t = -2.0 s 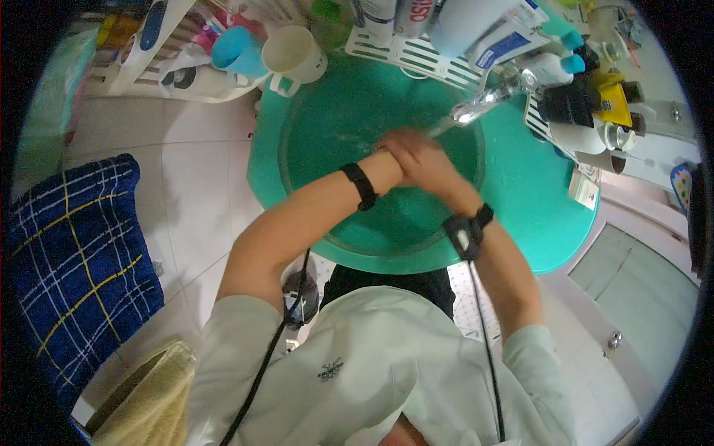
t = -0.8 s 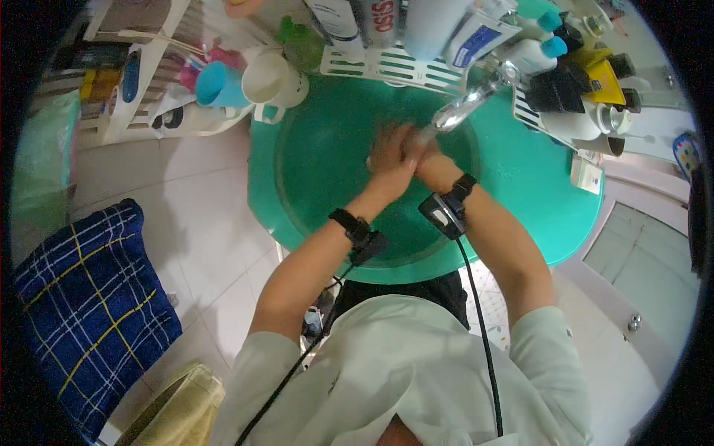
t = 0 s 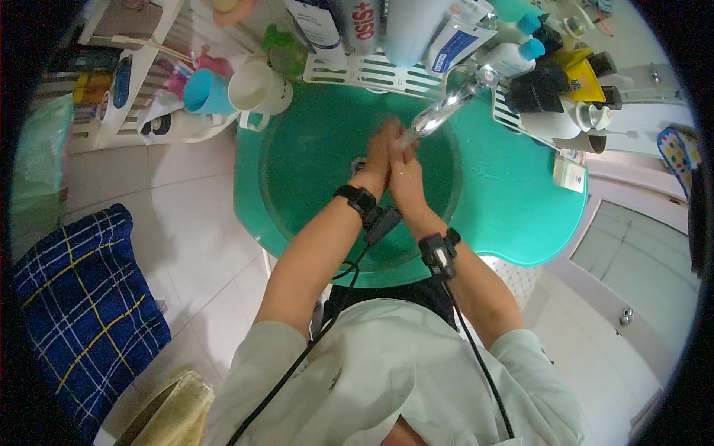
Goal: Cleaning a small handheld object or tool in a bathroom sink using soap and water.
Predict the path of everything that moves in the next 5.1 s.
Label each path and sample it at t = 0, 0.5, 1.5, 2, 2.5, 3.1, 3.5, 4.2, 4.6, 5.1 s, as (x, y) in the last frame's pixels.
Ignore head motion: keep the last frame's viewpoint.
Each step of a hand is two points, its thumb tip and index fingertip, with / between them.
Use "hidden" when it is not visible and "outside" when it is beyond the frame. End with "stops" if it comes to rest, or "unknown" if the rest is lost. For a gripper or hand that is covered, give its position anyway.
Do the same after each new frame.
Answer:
left hand: (395, 118)/(410, 130) (367, 132)/(378, 146) (352, 178)/(348, 159) (351, 188)/(357, 174) (344, 179)/(349, 163) (353, 191)/(346, 183) (349, 175)/(357, 159) (358, 172)/(369, 160) (352, 179)/(353, 138) (410, 191)/(405, 162)
right hand: (392, 144)/(386, 140) (393, 147)/(388, 141) (434, 158)/(431, 140) (487, 73)/(487, 66) (476, 91)/(491, 85) (367, 215)/(365, 194) (335, 190)/(353, 134) (415, 204)/(418, 177) (362, 206)/(358, 167) (659, 193)/(662, 184)

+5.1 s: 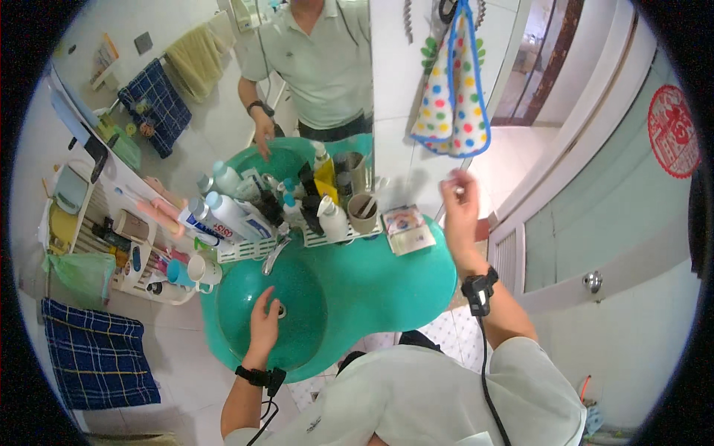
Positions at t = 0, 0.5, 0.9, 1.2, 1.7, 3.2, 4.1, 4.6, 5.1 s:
polka-dot hand towel with blue trim: (452, 98) (479, 102) (478, 109) (442, 103) (438, 117) (404, 116) (432, 104) (443, 91) (422, 122)
left hand: (277, 303)/(274, 289) (432, 221)/(439, 197) (433, 156)/(437, 134) (432, 170)/(424, 149) (429, 151)/(420, 129) (387, 140)/(383, 116) (381, 142)/(425, 130) (406, 153)/(419, 137) (388, 147)/(400, 136)
right hand: (438, 186)/(447, 174) (501, 162)/(493, 152) (459, 185)/(457, 132) (460, 154)/(436, 126) (442, 185)/(433, 145) (392, 180)/(396, 140) (399, 145)/(400, 104) (415, 134)/(440, 84) (521, 111)/(488, 96)

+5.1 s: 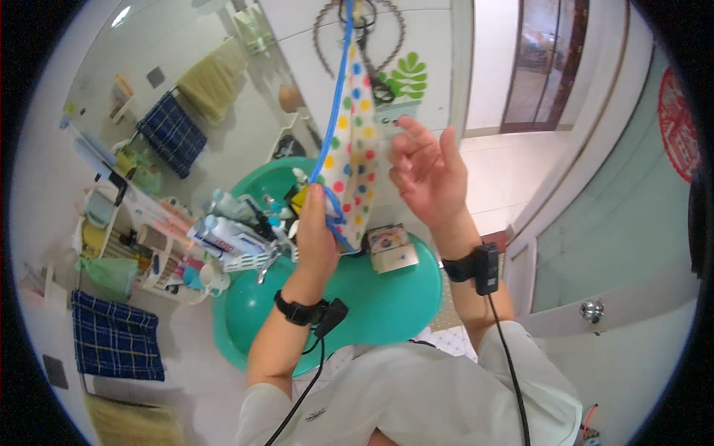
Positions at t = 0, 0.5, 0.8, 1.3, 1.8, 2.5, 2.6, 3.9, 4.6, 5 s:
polka-dot hand towel with blue trim: (349, 156) (367, 144) (371, 166) (358, 158) (397, 151) (400, 159) (404, 157) (380, 142) stops
left hand: (313, 185)/(338, 169) (344, 181)/(353, 160) (332, 192)/(388, 171) (322, 176)/(361, 158) (406, 169)/(374, 144) (383, 181)/(382, 153) (414, 193)/(398, 160) (312, 286)/(308, 265) (223, 339)/(216, 333) (211, 351)/(209, 348)
right hand: (453, 129)/(405, 120) (497, 141)/(421, 132) (451, 71)/(385, 48) (437, 118)/(387, 109) (373, 173)/(383, 122) (397, 120)/(406, 95) (395, 111)/(403, 86) (315, 270)/(313, 283) (221, 329)/(231, 338) (212, 346)/(219, 345)

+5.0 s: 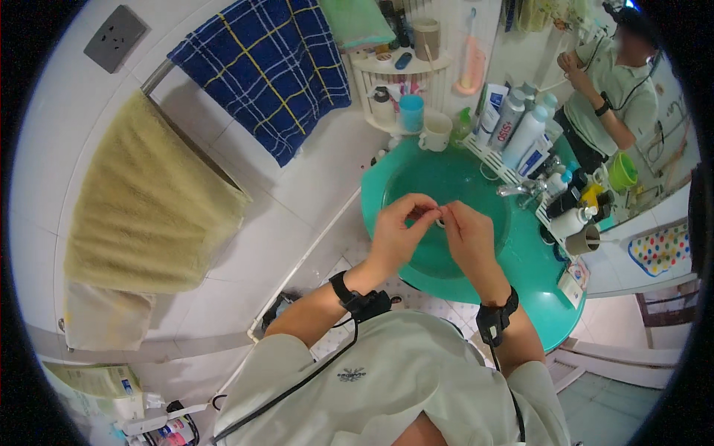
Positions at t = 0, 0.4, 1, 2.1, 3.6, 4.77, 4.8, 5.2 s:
left hand: (436, 214)/(435, 208) (425, 213)/(423, 208) (428, 215)/(425, 211) (465, 198)/(468, 197) (472, 200)/(464, 206) (461, 208)/(464, 215) (460, 206)/(464, 214) (463, 211)/(462, 211)
right hand: (442, 210)/(445, 215) (433, 211)/(436, 215) (436, 213)/(438, 219) (487, 196)/(476, 214) (480, 204)/(469, 222) (490, 226)/(480, 233) (492, 228)/(481, 234) (500, 222)/(490, 229)

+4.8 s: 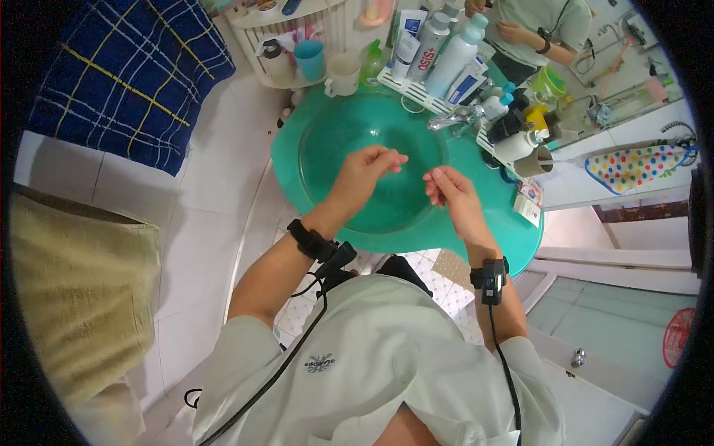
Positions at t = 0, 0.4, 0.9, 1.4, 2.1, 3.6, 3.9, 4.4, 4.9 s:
white mug: (344, 74) (344, 74) (344, 74) (345, 75) (325, 79) stops
left hand: (394, 156)/(400, 163) (399, 161)/(397, 161) (351, 135)/(344, 124) (336, 92)/(331, 92) (353, 124)/(354, 116) (356, 63)/(381, 75) (338, 64)/(379, 74) (338, 60)/(381, 59) (344, 42)/(417, 44)
right hand: (436, 172)/(425, 181) (444, 163)/(434, 173) (419, 162)/(410, 165) (388, 162)/(382, 167) (376, 72)/(379, 57) (381, 83)/(392, 47) (364, 64)/(381, 40) (340, 80)/(360, 46) (399, 63)/(390, 59)

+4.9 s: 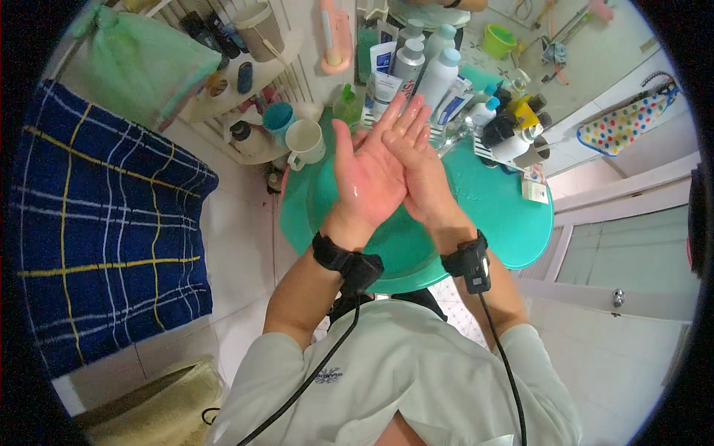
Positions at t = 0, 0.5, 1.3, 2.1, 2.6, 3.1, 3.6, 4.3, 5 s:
left hand: (330, 117)/(408, 94) (443, 166)/(449, 125) (423, 176)/(474, 155) (403, 141)/(461, 152) (397, 132)/(456, 144) (395, 129)/(456, 143) (390, 127)/(447, 132) (381, 122)/(449, 123) unknown
right hand: (400, 127)/(380, 115) (454, 173)/(459, 119) (450, 235)/(452, 194) (426, 206)/(411, 173) (425, 194)/(408, 169) (416, 194)/(404, 167) (414, 191)/(402, 162) (417, 195)/(409, 178) (420, 198)/(412, 184)

